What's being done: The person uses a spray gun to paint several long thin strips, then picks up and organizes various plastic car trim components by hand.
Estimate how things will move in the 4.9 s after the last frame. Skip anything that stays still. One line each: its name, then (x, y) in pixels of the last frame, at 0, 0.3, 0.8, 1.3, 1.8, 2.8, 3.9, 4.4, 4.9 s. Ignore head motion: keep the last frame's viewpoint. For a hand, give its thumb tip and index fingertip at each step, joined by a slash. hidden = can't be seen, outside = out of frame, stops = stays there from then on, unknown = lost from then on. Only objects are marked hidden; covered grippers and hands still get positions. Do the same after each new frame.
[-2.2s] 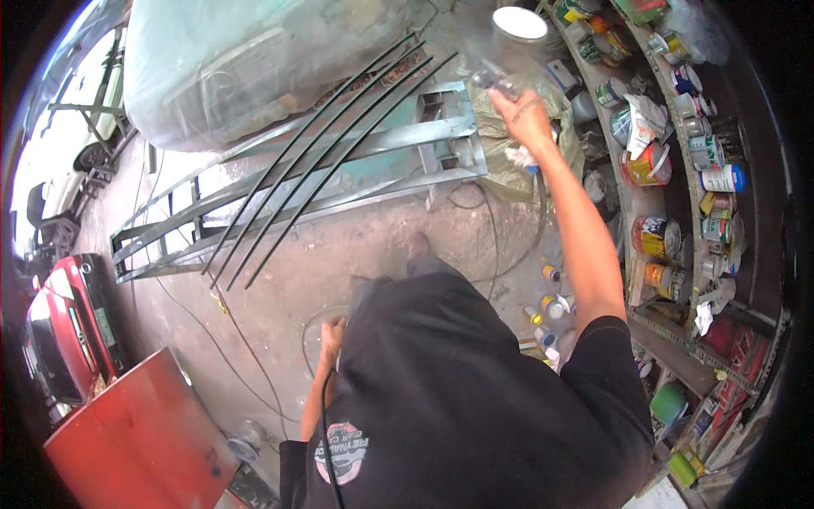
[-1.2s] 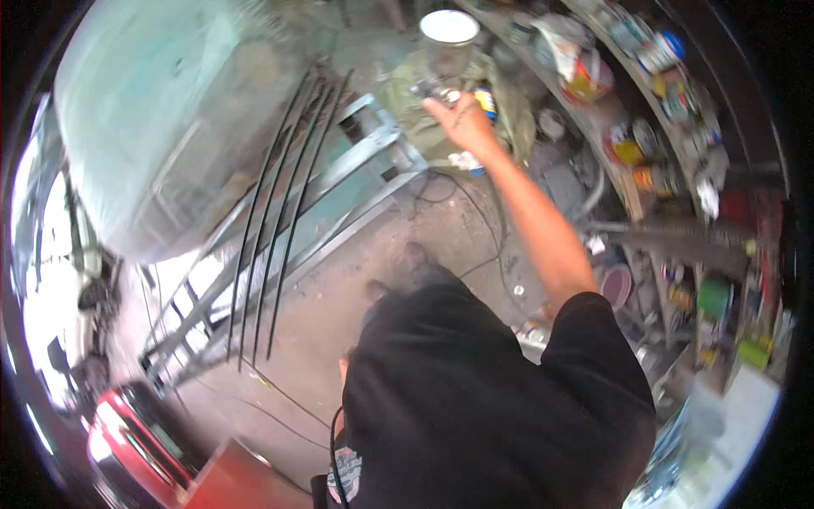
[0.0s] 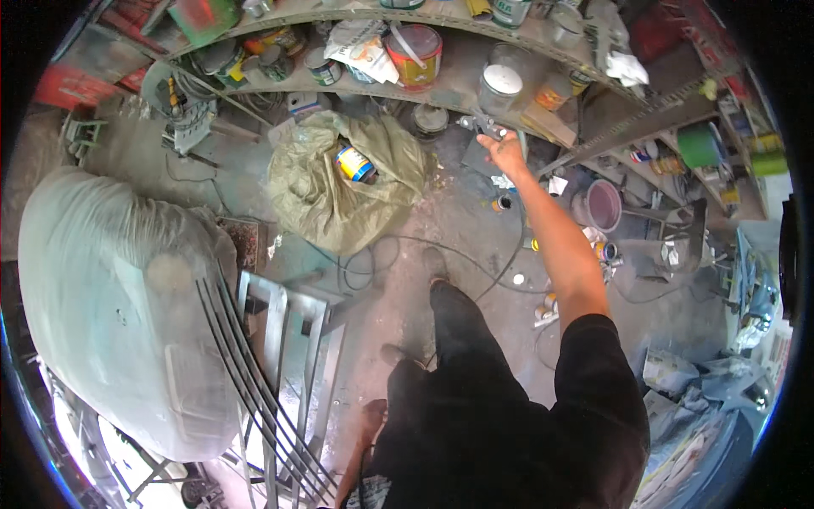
spray gun with paint cup: (493, 104) (475, 82) (476, 82) (484, 78) hidden hidden hidden hidden hidden
black air hose: (490, 288) (482, 259) (477, 252) (481, 242) (424, 430) stops
left hand: (386, 406)/(388, 408) (401, 404)/(403, 405) (408, 400)/(408, 400) (420, 395)/(421, 397) (431, 382)/(424, 377) (429, 418)/(433, 405) outside outside outside
right hand: (477, 133)/(492, 133) (463, 102)/(477, 107) (466, 100)/(483, 105) (478, 112)/(488, 102) (471, 266)/(470, 264) (389, 342)/(390, 334) (384, 380)/(384, 374) (380, 390)/(375, 384) (376, 375)/(374, 372)

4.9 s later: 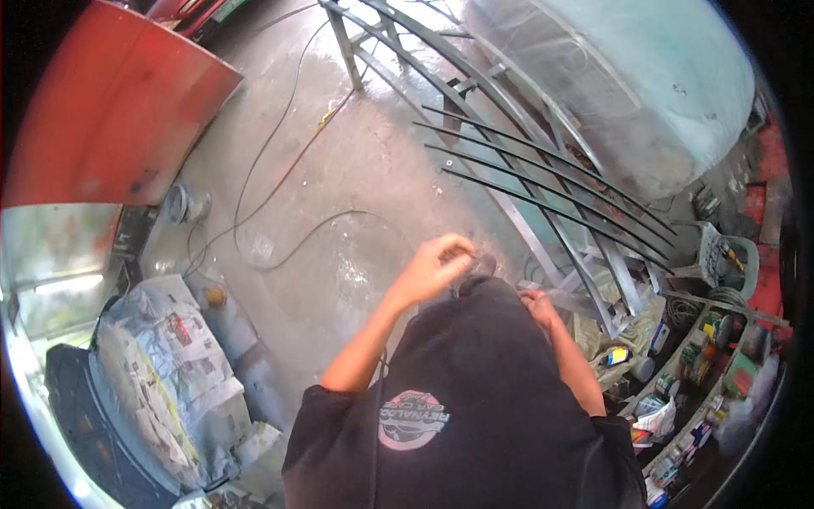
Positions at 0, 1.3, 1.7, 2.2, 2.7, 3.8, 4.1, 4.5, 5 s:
long metal stand: (499, 146) (499, 146) (499, 146) (471, 121) (472, 120) (474, 120) (479, 134) (483, 149) (483, 149)
left hand: (464, 263)/(466, 257) (368, 184)/(369, 190) (378, 113)/(378, 121) (383, 54)/(388, 61) (389, 57)/(398, 65) (391, 57)/(400, 66) (385, 60)/(390, 70) (361, 105)/(364, 114) (325, 37)/(330, 48)
right hand: (523, 300)/(520, 293) (552, 264)/(547, 265) (572, 263)/(560, 258) (575, 273)/(562, 263) (577, 278)/(565, 270) (577, 284)/(567, 274) (577, 282)/(566, 270) (547, 281)/(538, 284) (377, 113)/(384, 120)

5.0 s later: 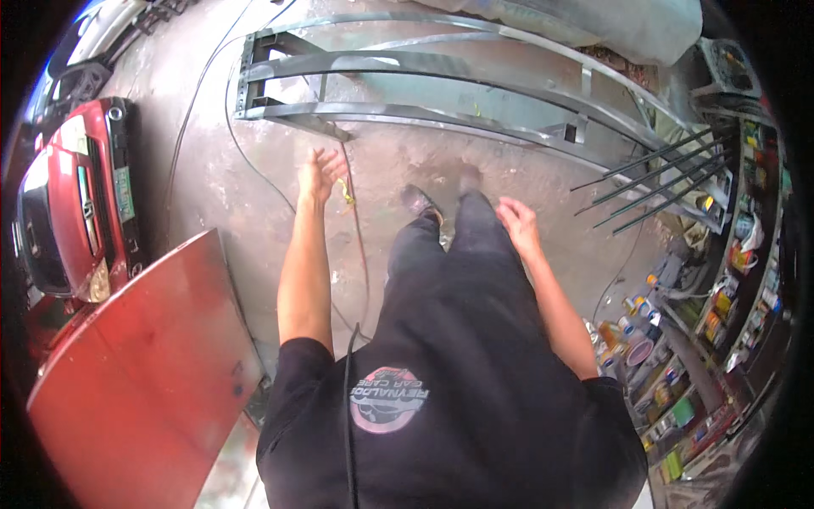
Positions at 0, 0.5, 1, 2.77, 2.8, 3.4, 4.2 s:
long metal stand: (483, 87) (457, 93) (488, 113) (487, 107) (491, 104) (501, 112) (501, 112)
left hand: (313, 148)/(325, 149) (294, 109)/(312, 114) (283, 109)/(307, 117) (288, 115)/(309, 121) (288, 117)/(310, 123) (314, 234)/(319, 235) (340, 250)/(341, 239)
right hand: (504, 208)/(503, 202) (471, 146)/(468, 141) (464, 152)/(464, 150) (462, 152)/(462, 151) (460, 152)/(460, 148) (379, 269)/(385, 264) (325, 322)/(325, 312)

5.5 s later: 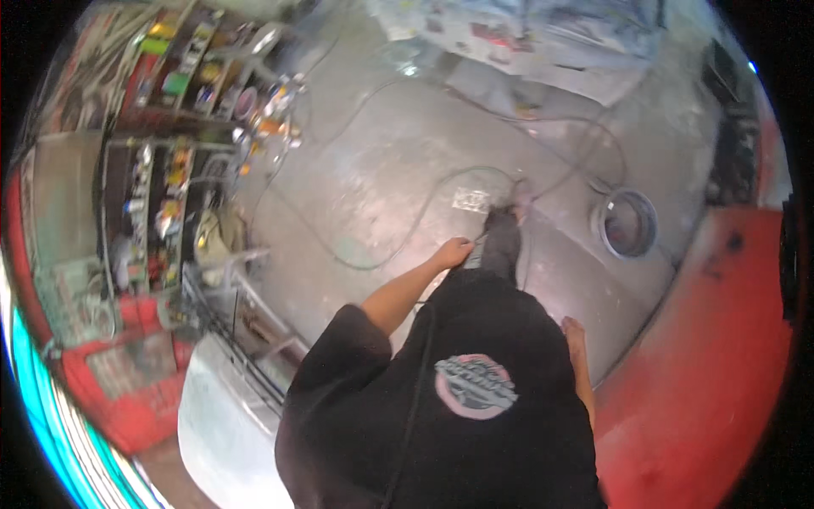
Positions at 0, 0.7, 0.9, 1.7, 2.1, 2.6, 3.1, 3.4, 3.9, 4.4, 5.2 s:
triangular gray plastic trim cover: hidden hidden hidden hidden hidden (697, 52) (697, 52) (696, 52) (705, 43) (700, 30) (703, 34)
curved gray plastic trim piece: hidden hidden hidden hidden hidden hidden hidden hidden (704, 40) (695, 58) (707, 39)
left hand: (474, 245)/(471, 245) (550, 121)/(575, 114) (600, 100)/(604, 97) (681, 44)/(671, 43) (701, 39)/(697, 40) unknown
right hand: (561, 321)/(561, 315) (635, 212)/(631, 214) (645, 202)/(639, 206) (729, 114)/(726, 116) unknown

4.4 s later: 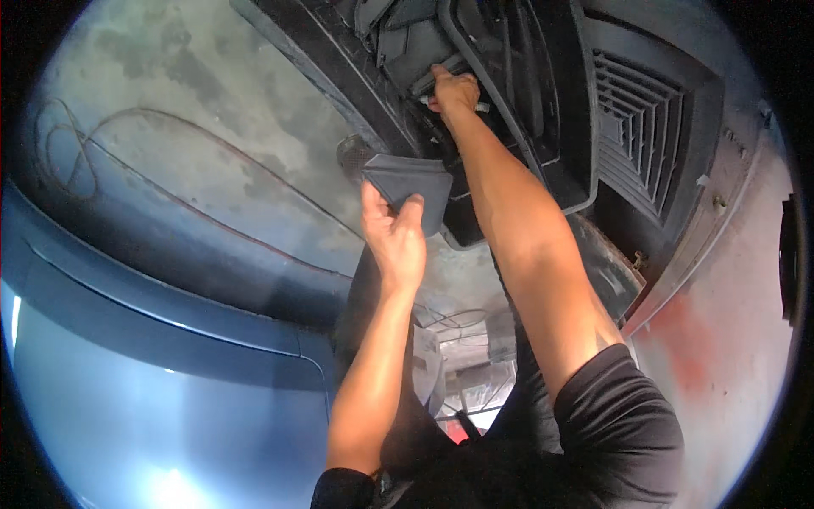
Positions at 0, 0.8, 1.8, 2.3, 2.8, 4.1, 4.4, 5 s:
triangular gray plastic trim cover: (413, 187) (442, 213) (410, 231) (415, 231) (424, 230) (380, 226) (403, 231) (414, 229)
curved gray plastic trim piece: (432, 78) (460, 143) (364, 183) (367, 182) (382, 180) (314, 198) (351, 184) (360, 181)
left hand: (417, 195)/(401, 170) (423, 186)/(419, 172) (400, 194)/(379, 177) (405, 198)/(387, 181) (411, 198)/(392, 178) (333, 203)/(333, 181) (377, 207)/(337, 166) (384, 205)/(366, 178)
right hand: (435, 69)/(445, 84) (490, 195)/(477, 185) (488, 131)/(507, 108) (475, 91)/(476, 66) (476, 113)/(471, 102) (470, 163)/(469, 146) (444, 145)/(451, 117) (456, 111)/(463, 100)

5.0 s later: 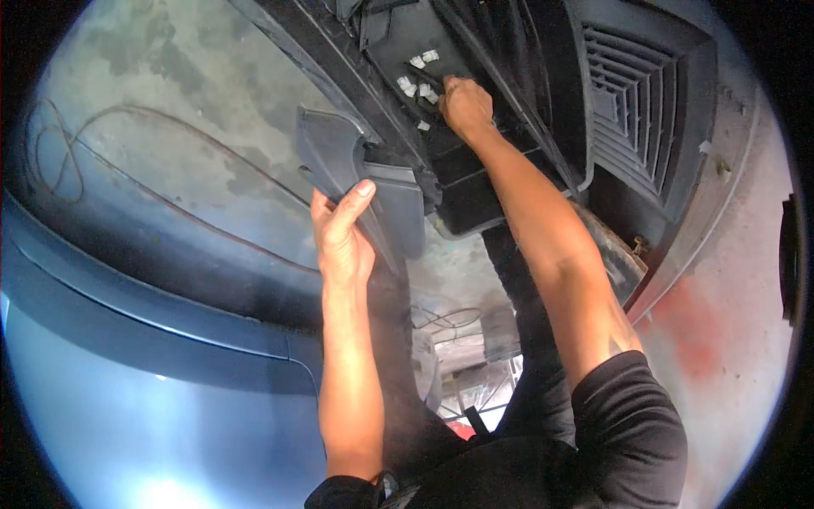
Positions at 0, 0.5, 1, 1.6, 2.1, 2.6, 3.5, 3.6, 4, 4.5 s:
triangular gray plastic trim cover: (398, 210) (402, 214) (437, 239) (435, 264) (414, 269) (424, 265) (376, 238) (371, 236) (377, 242) (386, 241)
curved gray plastic trim piece: (338, 159) (347, 153) (405, 181) (409, 200) (380, 203) (400, 189) (323, 167) (315, 166) (326, 169) (335, 162)
narrow dark plastic trim piece: (432, 83) (453, 88) (461, 196) (465, 247) (451, 257) (460, 268) (436, 233) (431, 231) (436, 233) (444, 233)
small black plastic trim piece: hidden hidden hidden hidden (472, 108) (464, 175) (380, 162) (372, 156) (380, 163) (390, 162)
triangular dark plastic trim cover: hidden hidden hidden hidden hidden hidden (386, 5) (386, 5) (402, 11) (415, 18)
left hand: (365, 185)/(347, 159) (373, 183)/(356, 158) (418, 212)/(403, 167) (418, 237)/(418, 186) (390, 248)/(410, 185) (405, 235)/(424, 171) (340, 210)/(367, 153) (332, 208)/(361, 153) (338, 211)/(368, 155) (349, 208)/(375, 151)
right hand: (443, 96)/(450, 86) (454, 110)/(470, 100) (447, 186)/(453, 153) (445, 191)/(431, 158) (468, 105)/(476, 91) (466, 172)/(453, 154) (424, 38)/(421, 21) (403, 4)/(418, 15) (409, 6)/(405, 17) (411, 62)/(428, 42)

